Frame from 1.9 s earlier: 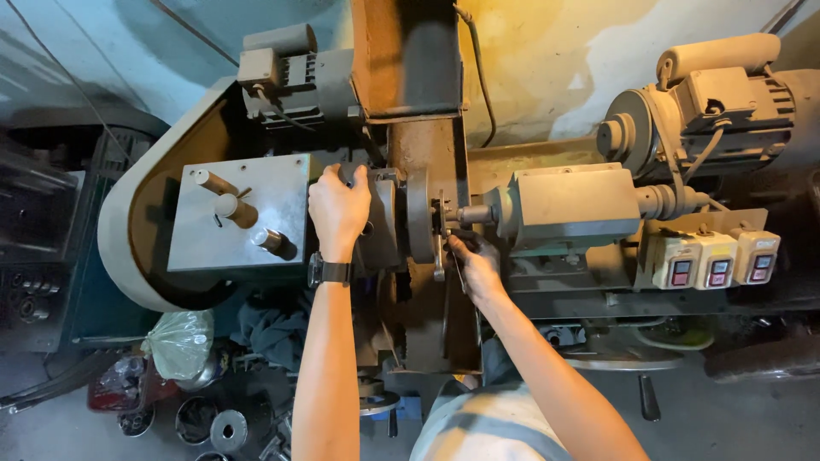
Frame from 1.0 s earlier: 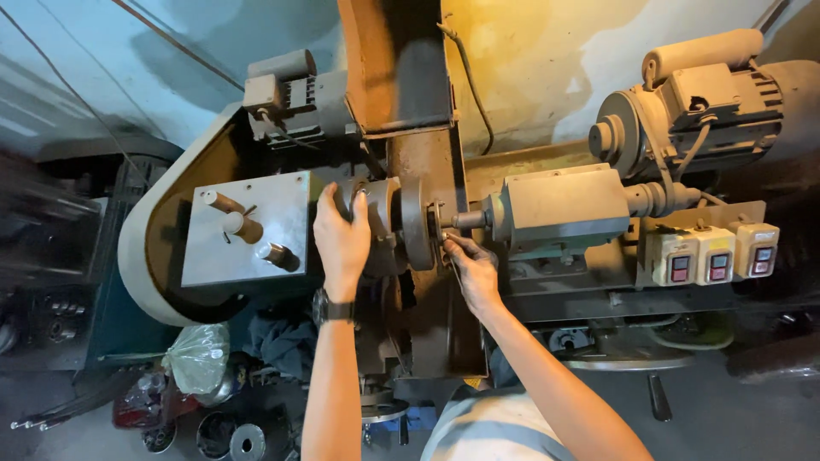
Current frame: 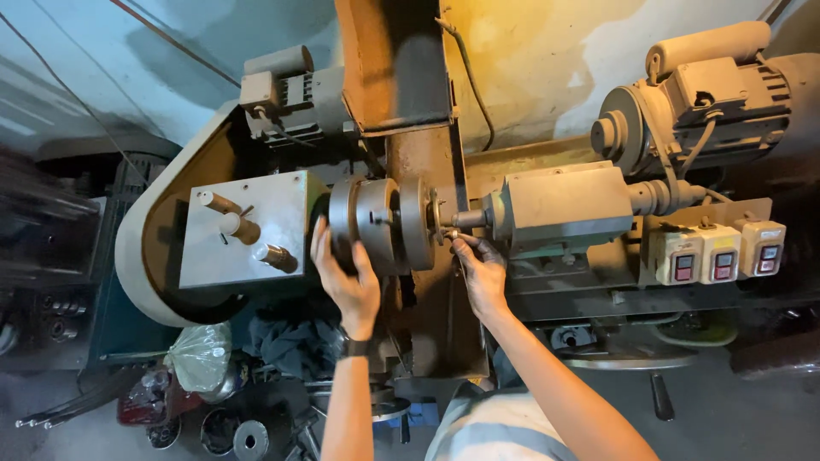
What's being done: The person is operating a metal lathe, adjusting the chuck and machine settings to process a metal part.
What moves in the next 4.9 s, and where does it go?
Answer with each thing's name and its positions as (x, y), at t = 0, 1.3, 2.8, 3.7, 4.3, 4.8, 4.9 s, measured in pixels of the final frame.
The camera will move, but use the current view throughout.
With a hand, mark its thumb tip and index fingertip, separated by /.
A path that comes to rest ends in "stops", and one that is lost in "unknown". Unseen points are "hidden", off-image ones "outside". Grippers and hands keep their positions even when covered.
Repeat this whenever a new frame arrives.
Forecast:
short metal rod: hidden hidden (451, 339) (413, 354) (424, 343) (439, 342) (446, 336)
small metal handwheel: (383, 410) (383, 410) hidden (378, 392) (386, 398) stops
left hand: (357, 242)/(325, 227) (357, 174)/(347, 184) (373, 301)/(352, 289) (366, 390)/(355, 400) (359, 315)/(343, 297) (354, 191)/(332, 185) (356, 228)/(328, 212)
right hand: (455, 240)/(457, 237) (451, 322)/(441, 315) (442, 347)/(439, 350) (401, 369)/(410, 379) (420, 354)/(419, 354) (434, 351)/(433, 349) (434, 350)/(430, 346)

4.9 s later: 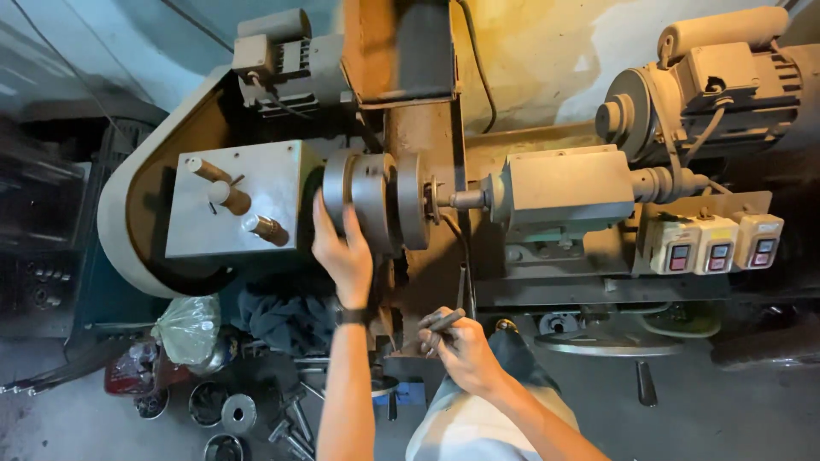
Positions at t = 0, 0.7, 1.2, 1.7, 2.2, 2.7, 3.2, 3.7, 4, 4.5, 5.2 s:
short metal rod: (438, 325) (403, 342) (400, 342) (413, 327) (434, 325) (427, 330) (427, 329) (403, 351) (411, 346) (425, 324) (439, 319)
small metal handwheel: (379, 387) (362, 380) (362, 386) (364, 371) (364, 371) (364, 371) (364, 371) (359, 388) (364, 397) (363, 381) (363, 381)
left hand: (352, 212)/(324, 194) (348, 368)/(338, 383) (348, 382)/(333, 392) (357, 231)/(340, 208) (351, 207)/(325, 190) (351, 179)/(332, 160) (370, 301)/(350, 288) (352, 382)/(334, 397) (352, 392)/(331, 403) (364, 193)/(340, 172) (373, 284)/(344, 263)
right hand: (425, 339)/(422, 335) (388, 350)/(395, 359) (387, 351)/(395, 361) (412, 336)/(402, 328) (427, 334)/(419, 331) (425, 339)/(418, 337) (415, 337)/(414, 333) (390, 357)/(396, 364) (395, 352)/(403, 361) (419, 330)/(414, 327) (430, 325)/(427, 323)

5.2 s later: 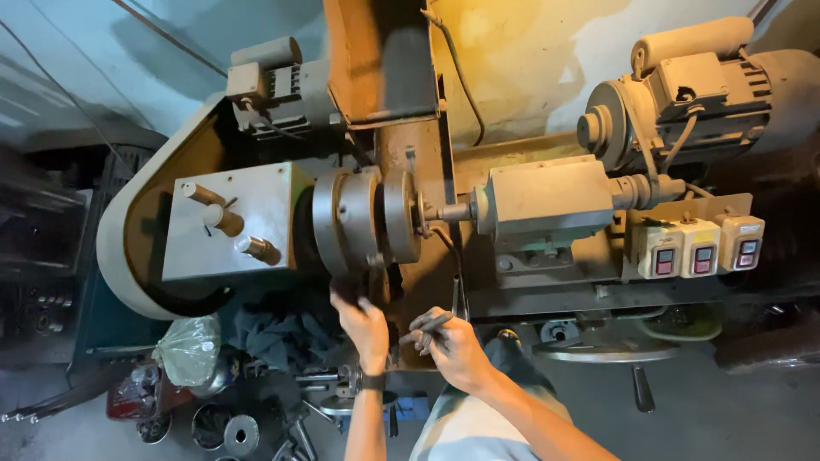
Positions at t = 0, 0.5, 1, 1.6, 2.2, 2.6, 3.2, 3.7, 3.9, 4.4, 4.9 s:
short metal rod: (427, 328) (433, 327) (431, 329) (439, 173) (403, 132) (424, 111) (412, 313) (430, 325) (432, 335) (441, 337) (505, 159)
left hand: (362, 296)/(332, 278) (335, 183)/(311, 176) (362, 298)/(329, 295) (333, 177)/(320, 190) (333, 171)/(329, 192) (336, 173)/(325, 187) (356, 293)/(324, 288) (325, 203)/(302, 194) (348, 274)/(319, 262) (335, 203)/(316, 187) (339, 171)/(328, 187)
right hand: (419, 335)/(416, 332) (424, 340)/(417, 335) (426, 340)/(420, 336) (448, 151)/(448, 169) (402, 143)/(407, 159) (415, 112)/(419, 131) (408, 312)/(411, 325) (429, 332)/(423, 332) (429, 341)/(425, 342) (439, 345)/(432, 342) (502, 146)/(492, 154)

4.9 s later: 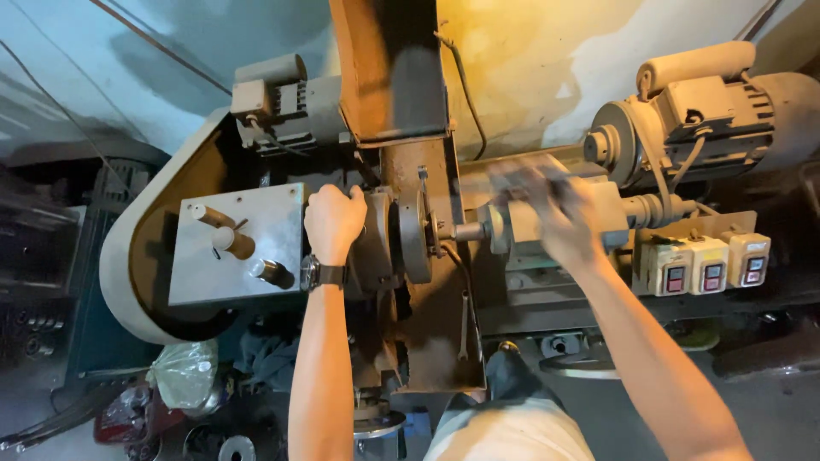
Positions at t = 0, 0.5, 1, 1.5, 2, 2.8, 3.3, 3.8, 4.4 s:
short metal rod: (532, 188) (443, 135) (454, 338) (455, 344) (497, 298) (418, 151) (491, 226) (476, 310) (456, 364)
left hand: (354, 193)/(342, 207) (356, 192)/(338, 208) (349, 245)/(325, 232) (348, 231)/(328, 214) (360, 286)/(323, 278) (347, 189)/(328, 197) (345, 198)/(327, 196) (358, 307)/(328, 298) (364, 299)/(338, 286)
right hand: (529, 176)/(517, 182) (438, 130)/(435, 141) (445, 345)/(442, 349) (446, 355)/(444, 354) (487, 296)/(483, 300) (414, 156)/(422, 172) (484, 218)/(476, 232) (469, 302)/(467, 311) (452, 366)/(450, 368)

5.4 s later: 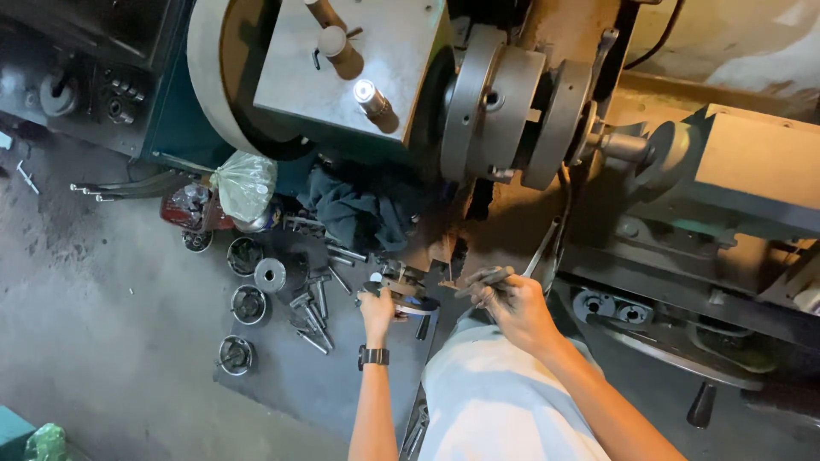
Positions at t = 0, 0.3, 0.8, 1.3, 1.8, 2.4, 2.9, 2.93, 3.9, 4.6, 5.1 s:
round metal lathe chuck: (511, 111) (511, 111) (491, 108) (484, 111) (505, 103) (493, 115) (494, 117) (494, 117) (483, 111) (493, 116) (507, 103)
short metal rod: (484, 282) (478, 274) (545, 255) (522, 260) (538, 270) outside outside (606, 1) (542, 258) (536, 270) (484, 278)
left hand: (387, 288)/(370, 294) (388, 271)/(368, 279) (495, 28)/(462, 42) (451, 205)/(437, 179) (476, 117)/(452, 79) (493, 38)/(464, 49) (492, 33)/(468, 58) (492, 33)/(469, 59) (452, 191)/(422, 174) (452, 193)/(437, 172) (384, 289)/(367, 297)
right hand: (472, 284)/(476, 300) (485, 287)/(475, 280) (535, 259)/(527, 259) (514, 266)/(512, 267) (533, 275)/(524, 271) outside/(664, 5) outside/(597, 35) (602, 5)/(593, 40) (539, 249)/(529, 259) (531, 263)/(525, 272) (475, 276)/(478, 291)

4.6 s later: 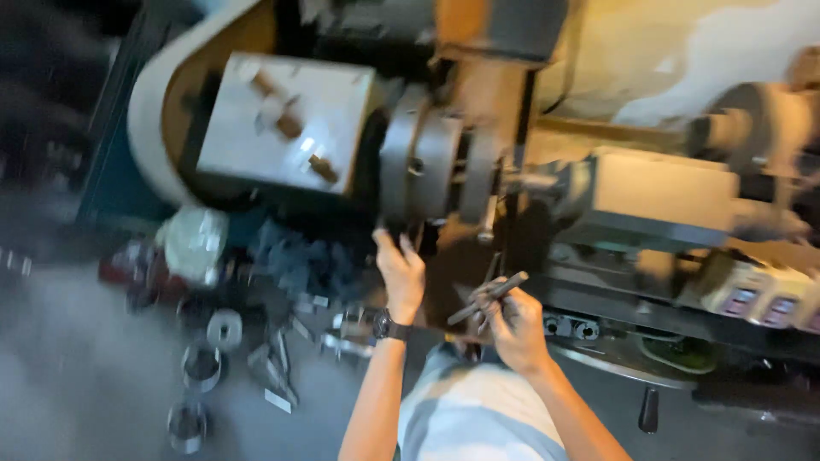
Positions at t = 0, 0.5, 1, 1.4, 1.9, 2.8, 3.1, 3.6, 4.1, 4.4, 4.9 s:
round metal lathe chuck: (434, 164) (445, 152) (445, 152) (424, 157) (419, 161) (418, 170) (430, 164) (421, 166) (425, 163) (426, 163) (430, 156)
short metal rod: (487, 298) (442, 312) (468, 291) (493, 286) (480, 288) (487, 285) (482, 287) (556, 264) (535, 54) (542, 49) (487, 264)
small metal handwheel: (352, 346) (355, 347) (390, 345) stops
left hand: (404, 236)/(388, 218) (353, 336)/(337, 347) (354, 310)/(328, 316) (420, 88)/(397, 99) (405, 227)/(385, 206) (403, 237)/(381, 215) (397, 208)/(369, 185) (414, 103)/(393, 120) (417, 101)/(398, 112) (422, 99)/(395, 109) (410, 136)/(390, 116)
right hand: (482, 293)/(478, 302) (433, 311)/(438, 325) (460, 296)/(458, 305) (488, 290)/(482, 293) (477, 294)/(472, 292) (482, 290)/(479, 290) (479, 293)/(473, 291) (565, 263)/(546, 258) (524, 47)/(525, 53) (538, 33)/(531, 51) (482, 257)/(477, 265)

